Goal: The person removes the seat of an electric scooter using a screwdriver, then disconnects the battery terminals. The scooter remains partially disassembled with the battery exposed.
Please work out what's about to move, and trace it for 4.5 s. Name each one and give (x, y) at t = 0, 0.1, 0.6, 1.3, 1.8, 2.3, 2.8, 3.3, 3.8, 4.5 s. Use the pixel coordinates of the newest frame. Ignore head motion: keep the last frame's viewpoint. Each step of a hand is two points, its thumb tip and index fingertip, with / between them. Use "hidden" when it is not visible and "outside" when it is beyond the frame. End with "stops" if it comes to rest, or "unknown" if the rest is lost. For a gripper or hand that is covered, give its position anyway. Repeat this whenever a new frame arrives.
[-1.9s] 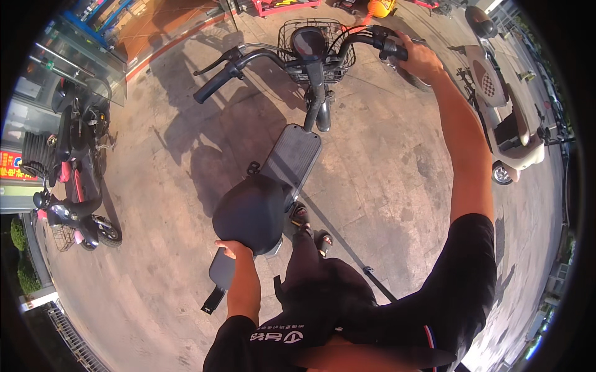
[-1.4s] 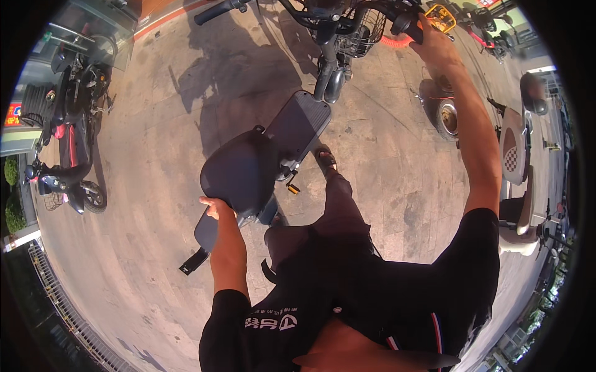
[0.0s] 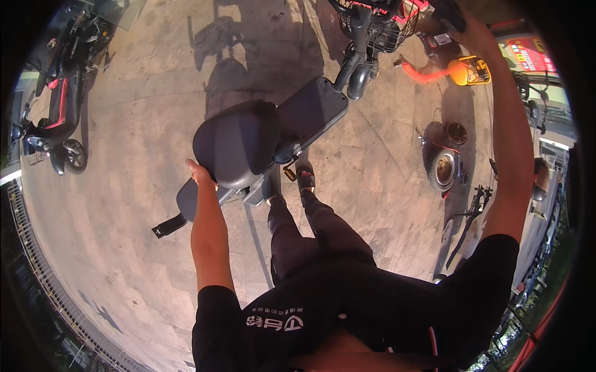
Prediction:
left hand: (186, 158)/(200, 168) (188, 161)/(199, 168) (238, 262)/(240, 263) (159, 280)/(163, 278) (123, 264)/(128, 266) (85, 134)/(83, 135) (117, 30)/(117, 34) outside outside outside
right hand: (448, 35)/(462, 13) (447, 37)/(455, 8) (416, 53)/(431, 28) (166, 258)/(163, 244) (103, 192)/(105, 180) (131, 118)/(142, 116) (178, 23)/(187, 29) outside outside outside

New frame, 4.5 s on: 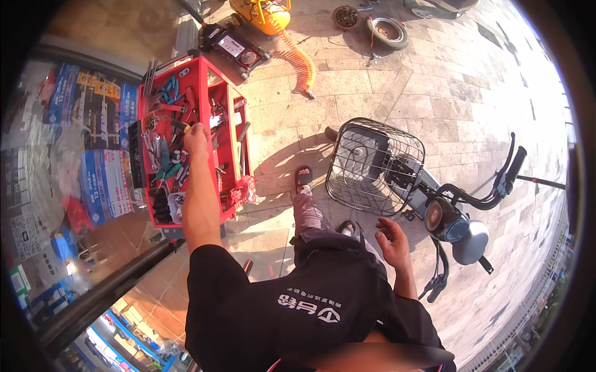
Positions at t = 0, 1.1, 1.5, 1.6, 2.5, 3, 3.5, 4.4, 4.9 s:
screwdriver with yellow and black handle: (183, 126) (190, 134) (186, 147) (176, 153) (439, 31) (470, 99) (435, 181) (437, 190) (436, 190)
left hand: (199, 123)/(202, 123) (183, 112)/(184, 114) (194, 142)/(193, 151) (182, 147)/(183, 151) (440, 37)/(438, 39) (481, 90)/(476, 93) (474, 139)/(469, 137) (462, 149)/(461, 144) (460, 151)/(459, 146)
right hand: (378, 235)/(381, 220) (325, 60)/(327, 54) (281, 43)/(282, 36) (287, 42)/(290, 37) (429, 33)/(439, 38) (471, 99)/(469, 105) (434, 179)/(429, 186) (437, 188)/(432, 193) (437, 188)/(431, 192)

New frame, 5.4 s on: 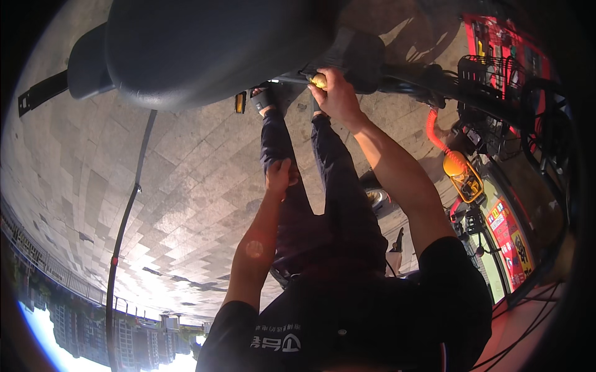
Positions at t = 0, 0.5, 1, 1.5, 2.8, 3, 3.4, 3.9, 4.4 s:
screwdriver with yellow and black handle: (312, 79) (306, 76) (324, 74) (320, 75) (321, 69) (313, 65) (305, 68) (301, 63) (318, 63)
left hand: (288, 159)/(291, 162) (284, 164)/(286, 167) (284, 164)/(288, 169) (290, 147)/(293, 150) (302, 68)/(300, 65) (301, 67)/(297, 63) (300, 62)/(297, 59) (302, 63)/(300, 57) (303, 64)/(301, 61)
right hand: (311, 85)/(321, 69) (303, 82)/(312, 65) (322, 72)/(330, 69) (319, 78)/(321, 64) (307, 75)/(316, 56) (311, 72)/(308, 61) (298, 76)/(306, 61) (297, 70)/(306, 57) (314, 67)/(312, 55)

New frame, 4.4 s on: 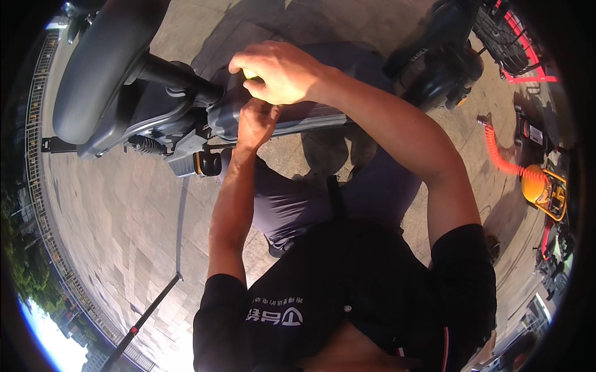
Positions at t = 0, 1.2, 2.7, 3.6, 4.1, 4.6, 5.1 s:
screwdriver with yellow and black handle: (251, 77) (417, 59) (407, 52) (406, 49) (418, 42) (424, 30) (381, 24)
left hand: (277, 105)/(274, 102) (308, 109)/(307, 100) (396, 82)/(391, 76) (394, 82)/(388, 79) (384, 91)/(383, 75) (389, 95)/(388, 89) (360, 83)/(362, 86)
right hand: (246, 83)/(237, 70) (415, 56)/(415, 42) (393, 49)/(406, 42) (397, 48)/(404, 39) (415, 33)/(418, 21) (418, 16)/(425, 8) (372, 14)/(377, 5)

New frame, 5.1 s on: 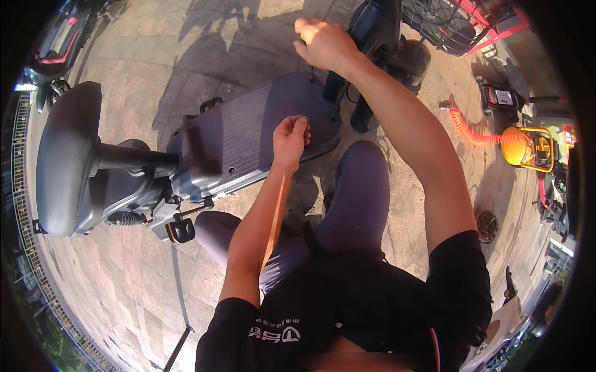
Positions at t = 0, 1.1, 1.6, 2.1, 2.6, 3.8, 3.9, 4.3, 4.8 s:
screwdriver with yellow and black handle: (310, 51) (312, 49) (315, 50) (315, 52) (315, 56) (313, 55) (313, 54) (313, 56) (294, 43)
left hand: (305, 118)/(308, 120) (297, 111)/(297, 109) (317, 72)/(314, 73) (312, 75)/(310, 73) (314, 77)/(311, 74) (313, 74)/(308, 72) (314, 74)/(308, 71) (306, 82)/(302, 73) (283, 86)/(277, 90)
right hand: (299, 43)/(301, 31) (301, 38)/(297, 31) (297, 35)/(306, 27) (298, 34)/(300, 29) (292, 36)/(299, 32) (287, 33)/(295, 28) (290, 32)/(295, 28) (302, 32)/(296, 29) (286, 15)/(287, 9)

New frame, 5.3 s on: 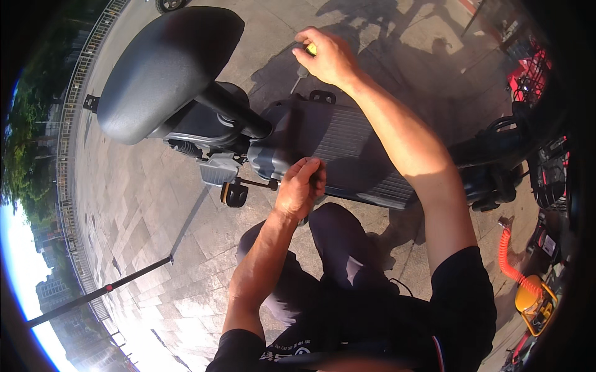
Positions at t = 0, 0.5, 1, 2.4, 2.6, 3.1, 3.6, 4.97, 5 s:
screwdriver with yellow and black handle: (304, 67) (288, 59) hidden (266, 82) (269, 78) (265, 80) (264, 79) (258, 83) (258, 83)
left hand: (316, 159)/(322, 166) (322, 160)/(328, 167) (314, 158)/(321, 163) (284, 111)/(279, 110) (276, 95)/(266, 92) (274, 88)/(271, 94) (271, 88)/(269, 91) (267, 92)/(265, 93) (266, 92)/(265, 93)
right hand: (296, 51)/(301, 38) (277, 60)/(279, 50) (252, 64)/(260, 55) (254, 75)/(253, 65) (255, 69)/(252, 60) (234, 72)/(242, 65) (231, 68)/(239, 64) (236, 71)/(242, 68) (236, 71)/(243, 68)

